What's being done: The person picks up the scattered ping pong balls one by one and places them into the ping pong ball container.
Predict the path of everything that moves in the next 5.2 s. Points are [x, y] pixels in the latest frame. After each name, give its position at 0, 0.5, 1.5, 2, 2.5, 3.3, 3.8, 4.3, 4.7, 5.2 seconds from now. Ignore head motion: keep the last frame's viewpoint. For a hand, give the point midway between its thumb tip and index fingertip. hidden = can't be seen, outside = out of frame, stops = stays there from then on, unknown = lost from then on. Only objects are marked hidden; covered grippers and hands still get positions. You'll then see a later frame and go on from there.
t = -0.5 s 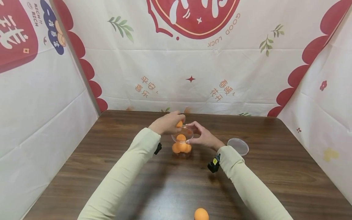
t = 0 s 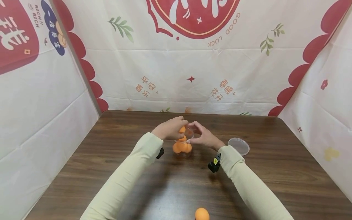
orange ping pong ball: [182, 130] [182, 129] [179, 134] [177, 137] stops
left hand: [191, 131] [192, 132] [192, 133] [186, 130] [174, 132] [184, 154] [204, 184] [220, 219] outside outside

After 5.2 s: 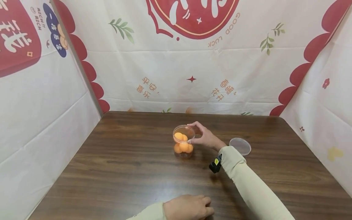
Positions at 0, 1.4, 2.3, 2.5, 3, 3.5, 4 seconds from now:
orange ping pong ball: hidden [173, 163] [164, 146] [163, 141] [170, 123] [187, 127] [188, 130]
left hand: outside [180, 164] [172, 147] [172, 142] [180, 125] [195, 130] [196, 131]

